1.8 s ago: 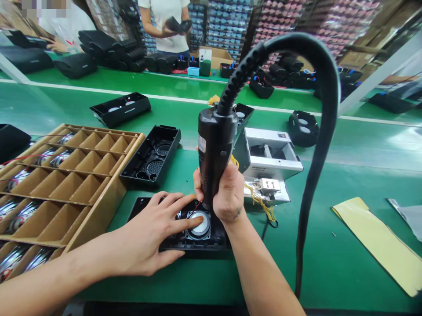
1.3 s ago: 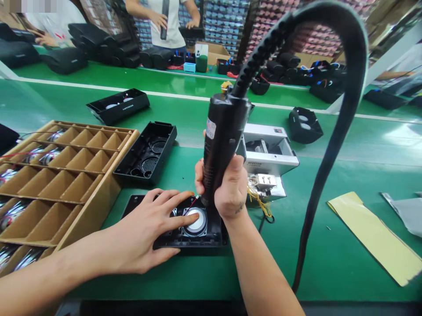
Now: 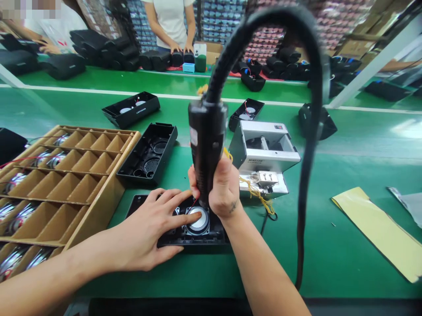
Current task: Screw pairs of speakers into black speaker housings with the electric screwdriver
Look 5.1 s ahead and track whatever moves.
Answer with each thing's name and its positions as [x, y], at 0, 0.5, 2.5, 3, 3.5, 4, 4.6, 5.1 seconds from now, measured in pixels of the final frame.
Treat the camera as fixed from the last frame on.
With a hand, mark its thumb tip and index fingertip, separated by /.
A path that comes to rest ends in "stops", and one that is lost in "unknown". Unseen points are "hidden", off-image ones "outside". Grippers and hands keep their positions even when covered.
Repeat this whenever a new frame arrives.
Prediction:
black electric screwdriver: [206, 149] [292, 131] hidden hidden hidden [256, 142] [313, 144] [372, 157]
left hand: [174, 240]/[201, 218] [171, 241]/[201, 218] [204, 246]/[198, 246] [204, 265]/[190, 258] [203, 271]/[199, 236] [177, 246]/[196, 218] [200, 219]/[203, 214] [210, 210]/[207, 216]
right hand: [225, 157]/[195, 164] [299, 146]/[245, 130] unknown

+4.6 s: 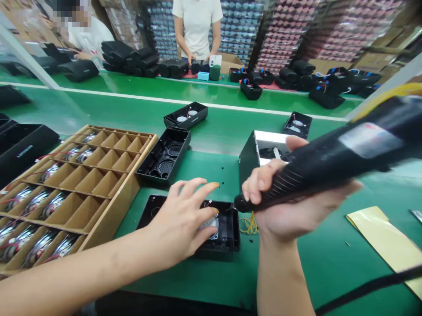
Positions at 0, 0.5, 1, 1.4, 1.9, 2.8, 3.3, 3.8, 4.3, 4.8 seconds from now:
black electric screwdriver: [330, 162] [388, 179] [396, 207] [383, 204] [382, 203] [287, 150] [266, 152] [261, 154] [229, 168] [231, 169]
left hand: [211, 223]/[213, 218] [220, 215]/[217, 221] [223, 230]/[220, 231] [224, 232]/[220, 233] [225, 233]/[224, 238] [192, 247]/[209, 219] [194, 245]/[210, 219] stops
right hand: [375, 173]/[287, 140] outside/[355, 147] unknown

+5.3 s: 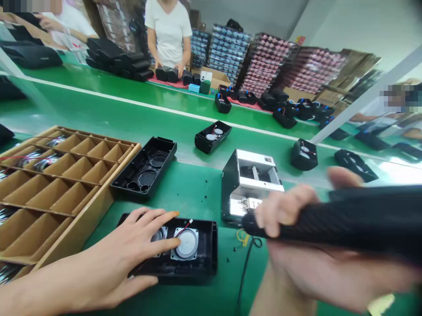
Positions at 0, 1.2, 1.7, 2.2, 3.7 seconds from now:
black electric screwdriver: [349, 219] [354, 188] [349, 194] [269, 206] [200, 191]
left hand: [149, 267]/[181, 243] [149, 275]/[191, 250] [149, 281]/[192, 250] [158, 279]/[189, 247] [163, 276]/[189, 244]
right hand: outside/[326, 171] outside/[321, 166] outside/[317, 174] [308, 203]/[274, 160] [223, 207]/[179, 185]

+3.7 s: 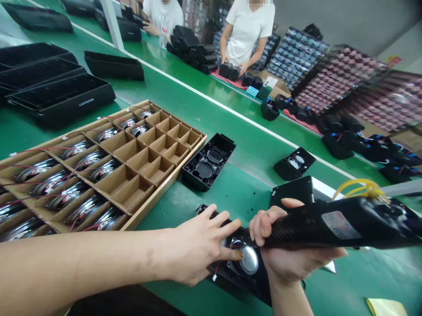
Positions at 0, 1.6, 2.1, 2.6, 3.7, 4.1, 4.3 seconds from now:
black electric screwdriver: [326, 226] outside outside hidden [316, 212] [296, 220] [290, 220]

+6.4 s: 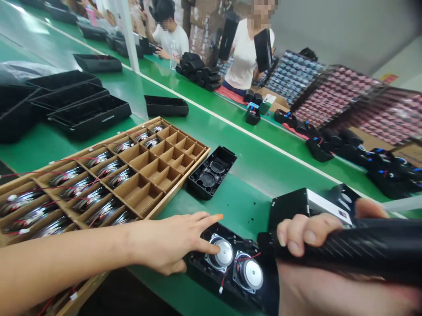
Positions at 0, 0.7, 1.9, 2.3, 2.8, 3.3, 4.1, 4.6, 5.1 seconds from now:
black electric screwdriver: [359, 250] [280, 200] [263, 207] [262, 205] hidden hidden hidden outside outside
left hand: [179, 267]/[220, 252] [188, 264]/[219, 251] [189, 262]/[220, 253] [188, 263]/[219, 252] [184, 269]/[219, 252] [201, 299]/[249, 269] [222, 290]/[255, 275] [220, 292]/[252, 274] [221, 293]/[252, 274]
right hand: outside/[345, 196] [308, 215]/[261, 181] [282, 225]/[241, 193] [280, 229]/[238, 194] unknown

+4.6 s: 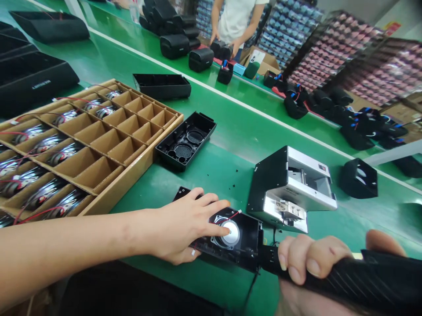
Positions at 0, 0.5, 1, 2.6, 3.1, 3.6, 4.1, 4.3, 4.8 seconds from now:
black electric screwdriver: [353, 276] [336, 270] [318, 284] hidden hidden outside outside outside outside
empty black speaker housing: [162, 86] [162, 86] [162, 86] [190, 77] [230, 145] [224, 147] [216, 149] stops
left hand: [195, 254]/[227, 235] [196, 255]/[228, 234] [201, 255]/[226, 235] [209, 85]/[204, 77] [249, 152]/[244, 144] unknown
right hand: outside/[378, 234] [382, 296]/[343, 229] [321, 251]/[278, 282] unknown

